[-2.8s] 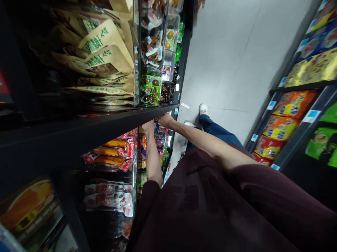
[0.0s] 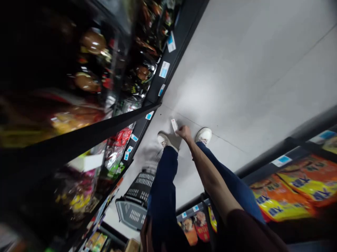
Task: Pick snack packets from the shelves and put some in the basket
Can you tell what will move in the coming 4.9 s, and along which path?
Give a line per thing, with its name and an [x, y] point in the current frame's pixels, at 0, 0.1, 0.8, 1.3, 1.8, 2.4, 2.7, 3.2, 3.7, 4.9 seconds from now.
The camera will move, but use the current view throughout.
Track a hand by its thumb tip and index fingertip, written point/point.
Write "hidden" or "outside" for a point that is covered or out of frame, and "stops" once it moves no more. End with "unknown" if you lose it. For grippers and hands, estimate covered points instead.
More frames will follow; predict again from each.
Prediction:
white and blue price tag: [174, 126] [176, 137] outside hidden hidden hidden hidden outside outside outside
right hand: [178, 131]/[180, 131] [179, 145]/[180, 145] unknown

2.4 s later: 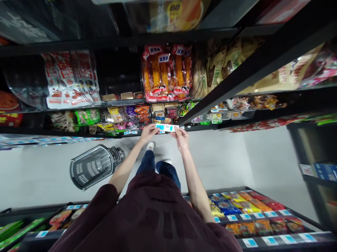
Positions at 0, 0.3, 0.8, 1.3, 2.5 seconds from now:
white and blue price tag: [167, 128] [163, 130] [163, 126] [163, 118] [159, 116]
left hand: [159, 129]/[159, 127] [159, 132]/[159, 131] [159, 127]/[163, 124] [159, 120]/[164, 116] [158, 119]/[162, 119]
right hand: [176, 128]/[175, 129] [170, 129]/[173, 130] [171, 125]/[172, 126] [169, 122]/[171, 123] [166, 116]/[167, 118]

